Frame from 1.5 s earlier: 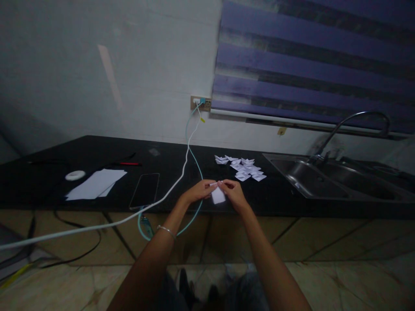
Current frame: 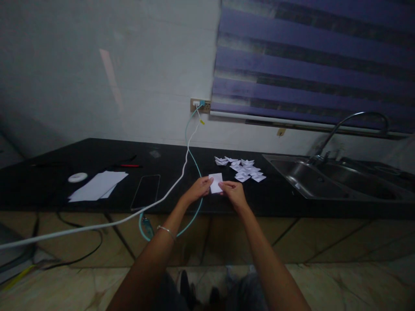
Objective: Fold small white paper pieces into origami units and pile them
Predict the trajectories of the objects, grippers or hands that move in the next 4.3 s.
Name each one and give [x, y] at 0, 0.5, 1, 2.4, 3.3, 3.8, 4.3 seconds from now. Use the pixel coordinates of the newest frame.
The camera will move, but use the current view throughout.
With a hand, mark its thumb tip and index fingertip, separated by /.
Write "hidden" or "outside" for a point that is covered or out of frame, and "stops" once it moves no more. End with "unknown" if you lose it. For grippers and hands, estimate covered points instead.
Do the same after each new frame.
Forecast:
left hand: [215, 179]/[213, 185] [216, 179]/[213, 187] [216, 192]/[221, 189] [215, 180]/[213, 178] [216, 183]/[212, 183] [216, 181]/[214, 180] [216, 182]/[217, 179]

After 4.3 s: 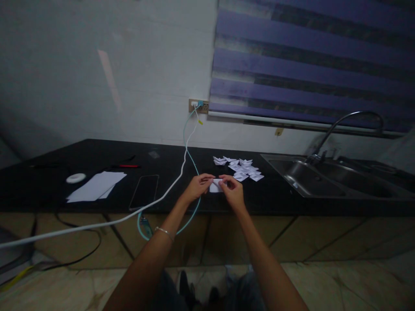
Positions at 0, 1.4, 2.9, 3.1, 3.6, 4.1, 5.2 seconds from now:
left hand: [214, 181]/[215, 178] [214, 181]/[214, 178] [210, 183]/[212, 186] [209, 182]/[211, 187] [213, 184]/[213, 188] [214, 186]/[214, 181] [217, 187]/[216, 191]

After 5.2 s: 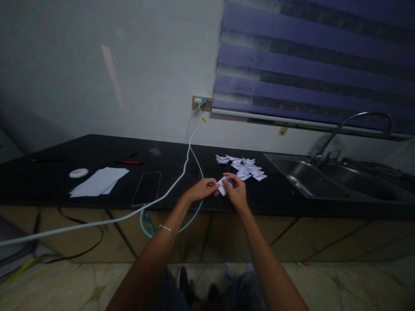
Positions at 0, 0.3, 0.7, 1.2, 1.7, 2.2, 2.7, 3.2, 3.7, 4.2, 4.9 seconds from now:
left hand: [221, 186]/[219, 190] [221, 183]/[217, 193] [220, 183]/[217, 193] [220, 183]/[216, 194] [220, 183]/[216, 194] [222, 184]/[219, 193] [221, 184]/[218, 194] [219, 182]/[217, 191] [219, 183]/[217, 191] [217, 181]/[216, 190] [216, 178]/[217, 179]
right hand: [225, 180]/[225, 181] [226, 180]/[226, 182] [226, 180]/[226, 182] [226, 180]/[226, 181] [225, 181]/[226, 181] [224, 182]/[225, 181] [223, 182]/[231, 180] [222, 182]/[221, 181] [222, 183]/[221, 182] [221, 183]/[220, 188] [223, 181]/[222, 190]

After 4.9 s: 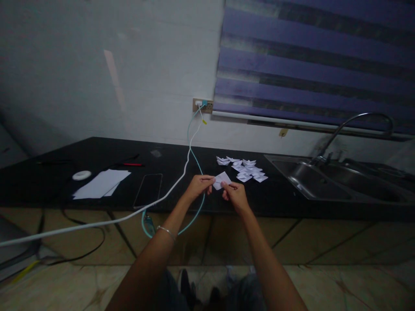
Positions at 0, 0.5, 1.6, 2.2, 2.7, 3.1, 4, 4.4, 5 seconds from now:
small white folded paper: [221, 181] [221, 181] [221, 189] [218, 190] stops
right hand: [223, 182]/[223, 192] [224, 184]/[222, 180] [224, 184]/[221, 181] [222, 187]/[218, 182] [219, 194]/[212, 189] [220, 194]/[213, 188] [219, 189]/[220, 187] stops

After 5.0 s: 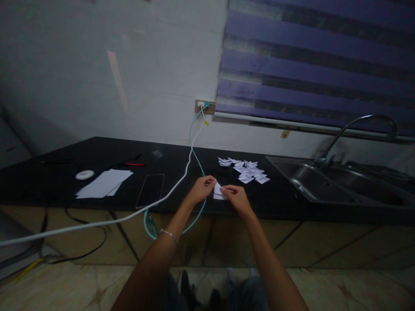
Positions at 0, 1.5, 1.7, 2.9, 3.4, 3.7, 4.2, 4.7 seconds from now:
left hand: [217, 182]/[217, 185] [220, 186]/[219, 192] [220, 186]/[219, 192] [222, 189]/[216, 197] [223, 189]/[214, 198] [219, 182]/[220, 187] [222, 186]/[221, 187] [221, 185]/[219, 186]

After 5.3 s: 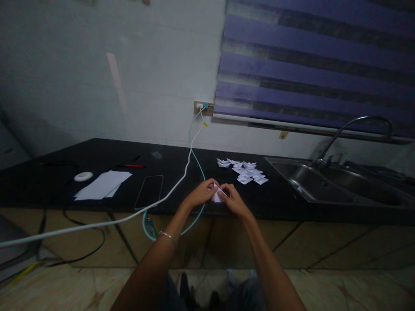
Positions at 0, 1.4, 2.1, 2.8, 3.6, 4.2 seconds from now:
left hand: [220, 188]/[220, 188] [221, 194]/[220, 200] [219, 191]/[219, 196] [219, 188]/[214, 196] [220, 189]/[221, 195] [219, 187]/[218, 194]
right hand: [220, 192]/[219, 192] [223, 189]/[226, 179] [225, 188]/[225, 177] [221, 190]/[224, 175] [225, 187]/[227, 187] [226, 188]/[226, 189]

